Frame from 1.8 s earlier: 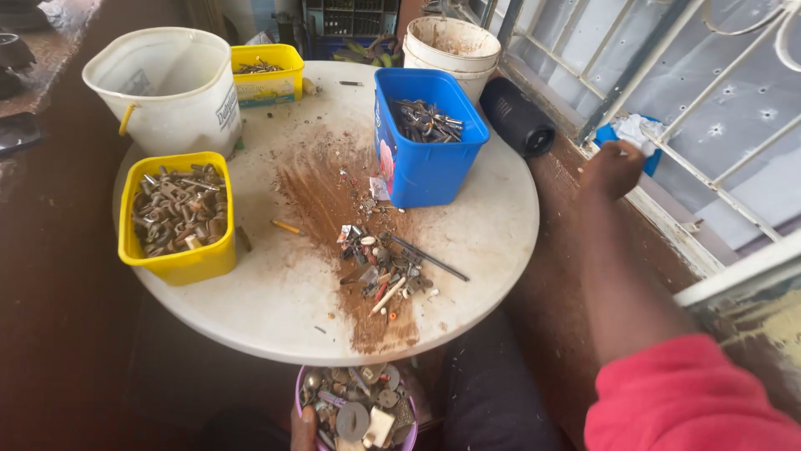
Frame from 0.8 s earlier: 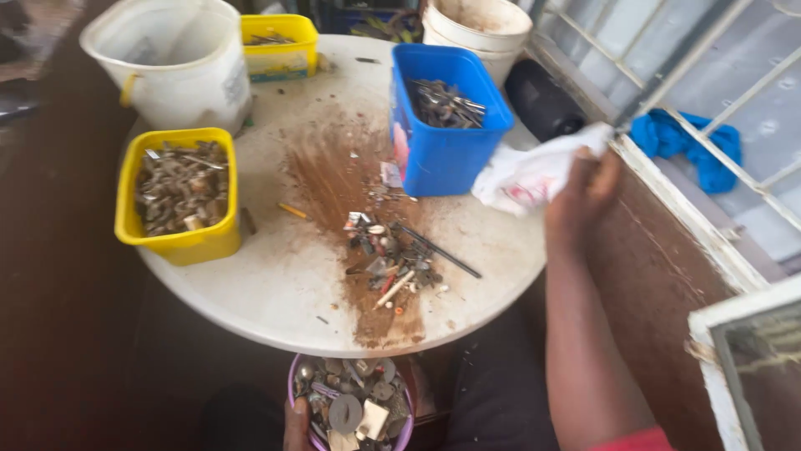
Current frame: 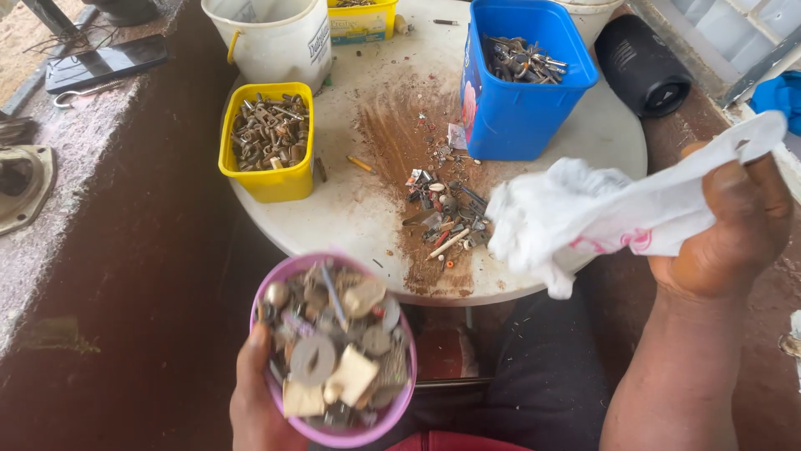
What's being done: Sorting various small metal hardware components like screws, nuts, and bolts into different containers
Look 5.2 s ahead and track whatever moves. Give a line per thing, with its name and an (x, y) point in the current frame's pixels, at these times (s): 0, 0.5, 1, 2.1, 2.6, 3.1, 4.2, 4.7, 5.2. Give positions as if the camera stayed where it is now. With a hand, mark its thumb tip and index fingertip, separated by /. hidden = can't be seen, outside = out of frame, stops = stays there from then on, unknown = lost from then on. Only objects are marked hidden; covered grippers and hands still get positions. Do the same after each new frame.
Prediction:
purple plastic bowl: (333, 351) (372, 224) (378, 221) (378, 221) (378, 219) (388, 216) (373, 326) (435, 336) (374, 384)
white plastic bag: (588, 219) (522, 303) (497, 325) (379, 367) (352, 353) (339, 353) (223, 301) (292, 317) (283, 368)
left hand: (264, 325)/(297, 314) (313, 203)/(331, 198) (318, 191)/(341, 215) (331, 337)/(315, 333) (279, 311)/(298, 313) (261, 313)/(275, 295) (280, 300)/(298, 249) (214, 337)/(262, 284) (252, 418)/(277, 385)
right hand: (714, 177)/(695, 159) (626, 238)/(597, 224) (572, 293)/(567, 312) (461, 347)/(436, 346) (421, 247)/(425, 278) (448, 231)/(441, 252) (444, 316)/(434, 330) (507, 317)/(500, 339) (430, 369)/(436, 383)

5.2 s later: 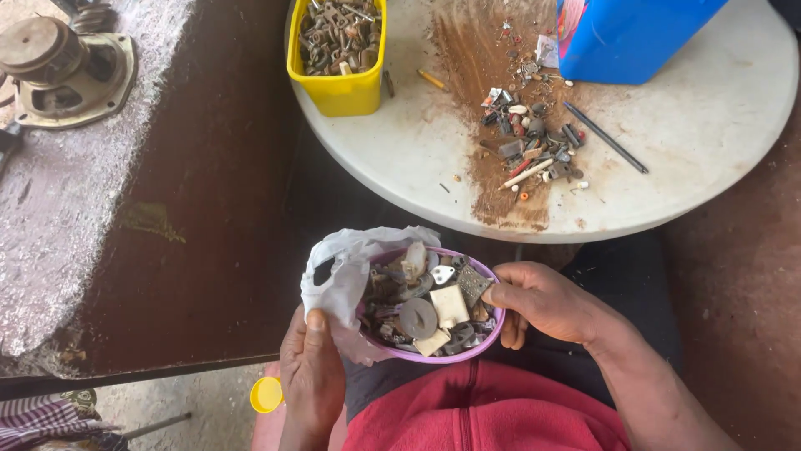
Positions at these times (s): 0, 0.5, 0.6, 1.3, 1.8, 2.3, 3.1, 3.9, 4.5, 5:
purple plastic bowl: (432, 304) (549, 206) (613, 137) (570, 66) (508, 44) outside outside outside outside (701, 119)
white plastic bag: (348, 276) (376, 127) (436, 6) (442, 79) (455, 118) (456, 109) (457, 115) (468, 113) (481, 91) (527, 111)
left hand: (318, 317)/(339, 292) (338, 159)/(351, 104) (384, 58)/outside (388, 35)/(412, 43) (389, 42)/(383, 35) outside (399, 38)/outside (382, 60)/(379, 19) (416, 46)/(405, 70) (536, 14)/(486, 33)
right hand: (488, 299)/(492, 312) (648, 191)/(614, 215) (728, 130)/(691, 163) (575, 5)/(616, 23) outside outside outside outside outside (780, 111)/(784, 117)

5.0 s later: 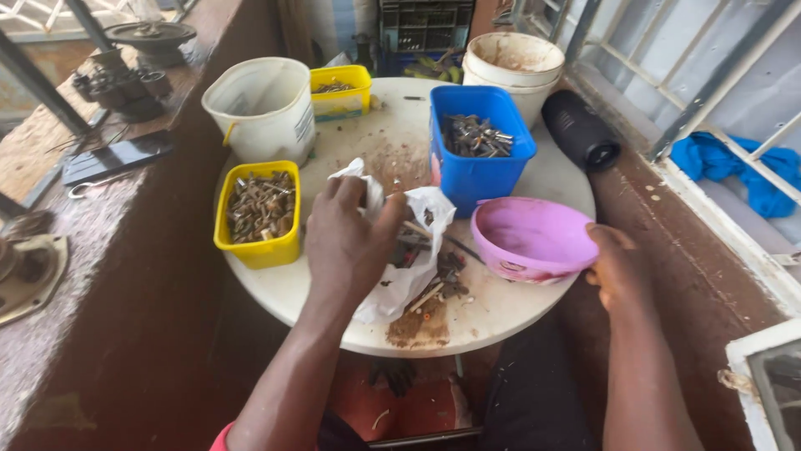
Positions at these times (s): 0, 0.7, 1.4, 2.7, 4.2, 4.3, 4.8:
purple plastic bowl: (534, 239) (514, 228) (514, 228) (514, 229) (405, 310) (394, 327) (358, 378)
white plastic bag: (407, 257) (376, 229) (362, 98) (353, 127) stops
blue plastic tub of metal parts: (478, 148) (478, 148) (478, 148) (478, 148) (464, 128) (458, 123) (455, 117)
left hand: (396, 199)/(367, 209) (262, 112)/(273, 138) outside (455, 329)/(441, 306) (372, 365)/(349, 314) unknown
right hand: (585, 225)/(592, 227) (434, 108)/(434, 129) outside (567, 222)/(564, 215) (510, 92)/(503, 90) stops

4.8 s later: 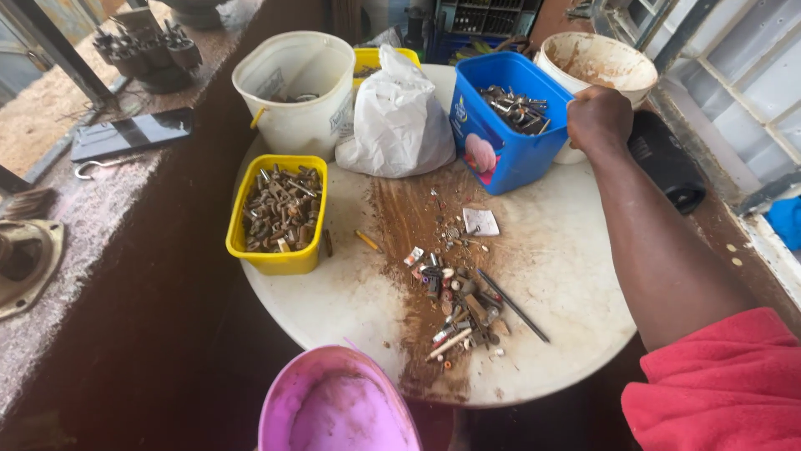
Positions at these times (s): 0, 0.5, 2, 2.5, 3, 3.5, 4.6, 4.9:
purple plastic bowl: (361, 409) (326, 437) (414, 434) (426, 433) (421, 429) (425, 423) (423, 418) (417, 429)
small white paper card: (481, 222) (473, 224) (544, 396) (611, 398) (494, 202) (481, 163) (482, 199) (432, 220)
right hand: (576, 108)/(569, 99) (471, 214)/(463, 200) (536, 352)/(538, 351) (590, 355)/(572, 343) (499, 198)/(488, 189) (494, 170)/(488, 167) (494, 189)/(477, 182) (459, 213)/(437, 207)

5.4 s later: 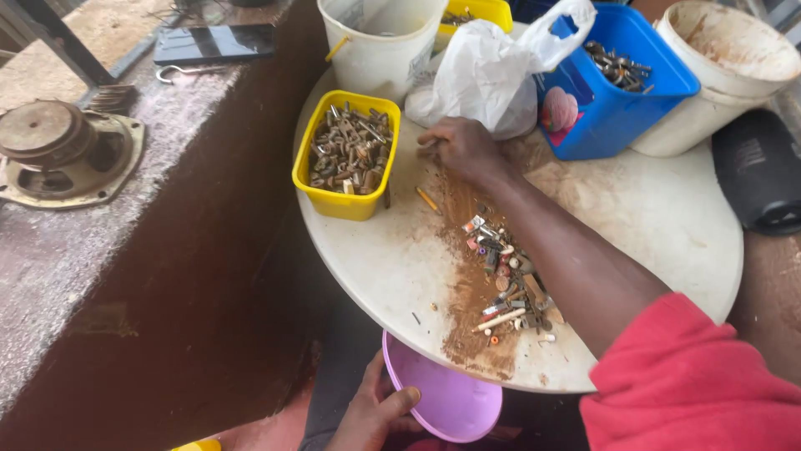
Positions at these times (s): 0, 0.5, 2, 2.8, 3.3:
purple plastic bowl: (444, 395) (459, 399) (462, 402) (454, 400) (449, 402)
small white paper card: (425, 148) (465, 246) (535, 278) (503, 330) (528, 316)
pile of small scrap and debris: (507, 278) (514, 296) (499, 279) (481, 295) (482, 285)
long dark metal rod: hidden hidden hidden (497, 368) (481, 364)
short yellow pencil: (427, 199) (479, 265) (475, 279) stops
left hand: (417, 391)/(401, 342) (433, 388)/(417, 343) (430, 401)/(417, 344) (424, 396)/(413, 340) (418, 399)/(408, 339)
right hand: (445, 146)/(420, 140) (487, 236)/(455, 247) (548, 290)/(529, 269) (507, 340)/(493, 319) (534, 321)/(533, 334)

